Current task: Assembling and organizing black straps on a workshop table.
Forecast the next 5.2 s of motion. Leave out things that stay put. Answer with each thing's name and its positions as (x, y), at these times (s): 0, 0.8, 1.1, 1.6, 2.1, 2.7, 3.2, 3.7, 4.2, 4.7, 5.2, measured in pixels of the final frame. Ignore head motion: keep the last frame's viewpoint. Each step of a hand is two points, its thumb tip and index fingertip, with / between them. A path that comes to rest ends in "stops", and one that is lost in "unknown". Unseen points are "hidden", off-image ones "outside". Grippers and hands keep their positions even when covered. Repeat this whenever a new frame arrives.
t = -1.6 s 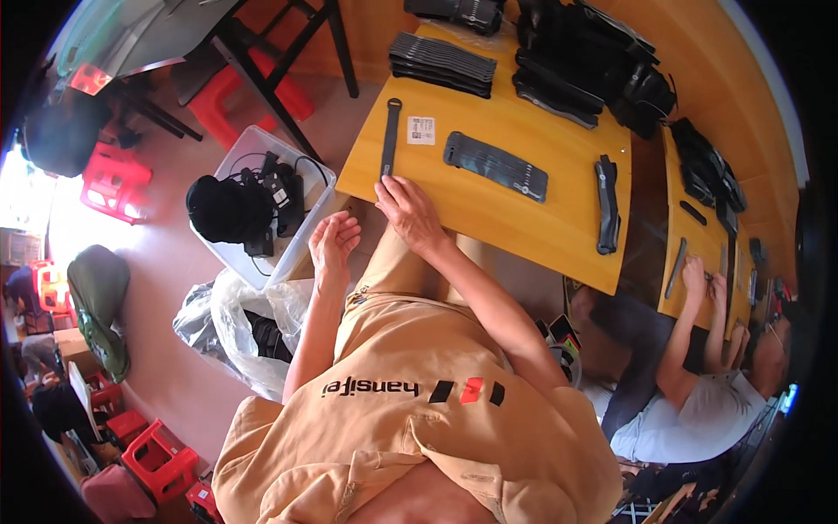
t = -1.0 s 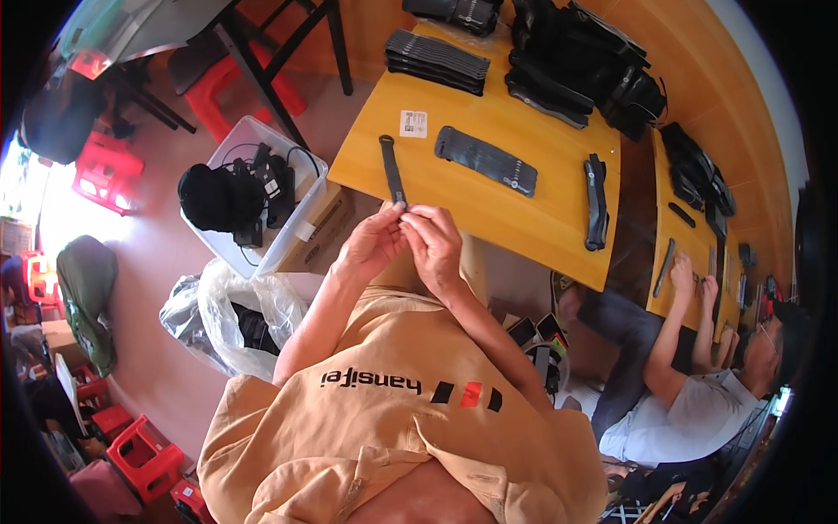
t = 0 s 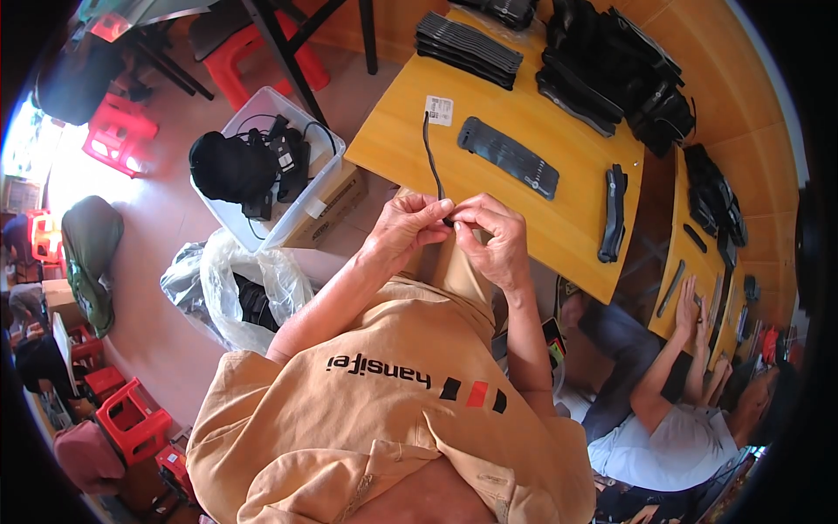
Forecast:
gray strap with buckle and logo: (432, 162) (426, 152) (423, 147) (423, 152) (416, 147) (398, 169) (398, 164) (388, 163) (403, 214) (414, 199) (411, 224)
left hand: (441, 199)/(444, 206) (415, 208)/(413, 197) (400, 207)/(403, 207) (397, 205)/(400, 209) (397, 197)/(400, 203) (403, 188)/(396, 206) (402, 185)/(398, 197) (400, 185)/(399, 199) (395, 211)/(385, 231) (406, 218)/(402, 242) (419, 204)/(412, 234)
right hand: (459, 222)/(457, 215) (431, 202)/(429, 197) (415, 212)/(415, 203) (408, 210)/(408, 201) (405, 200)/(406, 194) (412, 193)/(411, 192) (414, 184)/(412, 181) (413, 186)/(413, 187) (421, 217)/(427, 246) (418, 220)/(429, 232) (443, 209)/(441, 232)

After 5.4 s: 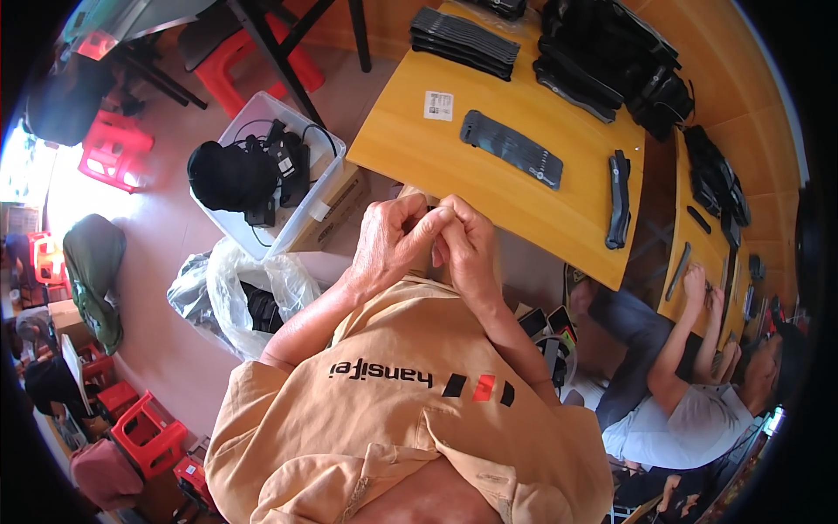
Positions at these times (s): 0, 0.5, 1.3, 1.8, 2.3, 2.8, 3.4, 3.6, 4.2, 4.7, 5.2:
gray strap with buckle and logo: (422, 236) (420, 258) (412, 164) (408, 129) stops
short black velcro strip: (443, 216) (440, 218) (550, 249) (536, 260) (527, 260) (522, 260) (521, 259) (517, 257) (513, 250) (519, 233) (514, 229)
left hand: (440, 208)/(425, 230) (431, 203)/(420, 239) (231, 125)/(241, 146) (364, 153)/(385, 174) (387, 302)/(387, 276) (372, 293)/(355, 301) (378, 323)/(390, 304) (377, 316)/(387, 297) (391, 334)/(403, 313) (357, 247)/(358, 247) (485, 371)/(515, 372)
right hand: (442, 209)/(438, 233) (452, 210)/(455, 235) (576, 236)/(573, 255) (569, 246)/(567, 266) (547, 250)/(546, 271) (546, 249)/(542, 269) (546, 250)/(544, 271) (541, 247)/(539, 267) (535, 241)/(533, 259) (543, 224)/(540, 244) (533, 221)/(529, 239)

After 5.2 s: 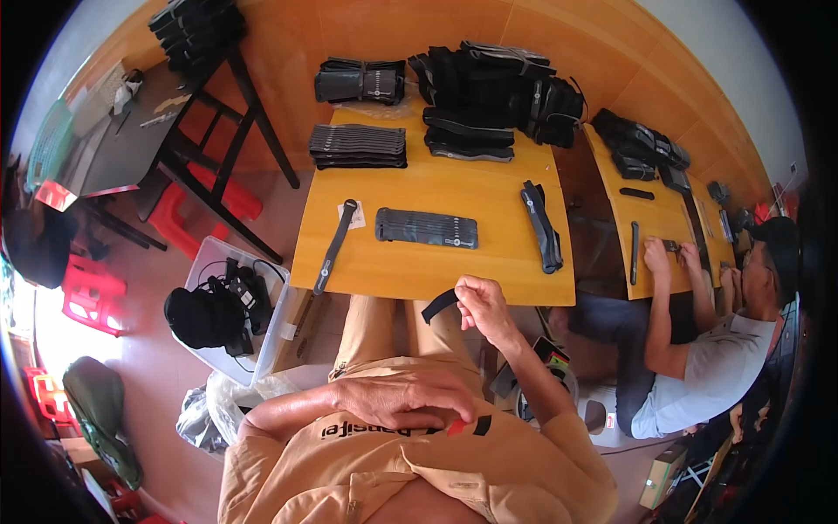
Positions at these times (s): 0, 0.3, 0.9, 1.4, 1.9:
short black velcro strip: (443, 300) (439, 296) (440, 290) (449, 288) (455, 278)
left hand: (444, 426)/(471, 418) (459, 424)/(488, 416) (489, 432)/(503, 429) (502, 430)/(505, 429) (489, 382)/(496, 387)
right hand: (456, 286)/(458, 303) (452, 283)/(453, 302) (453, 277)/(456, 294) (463, 276)/(466, 294) (467, 266)/(472, 283)

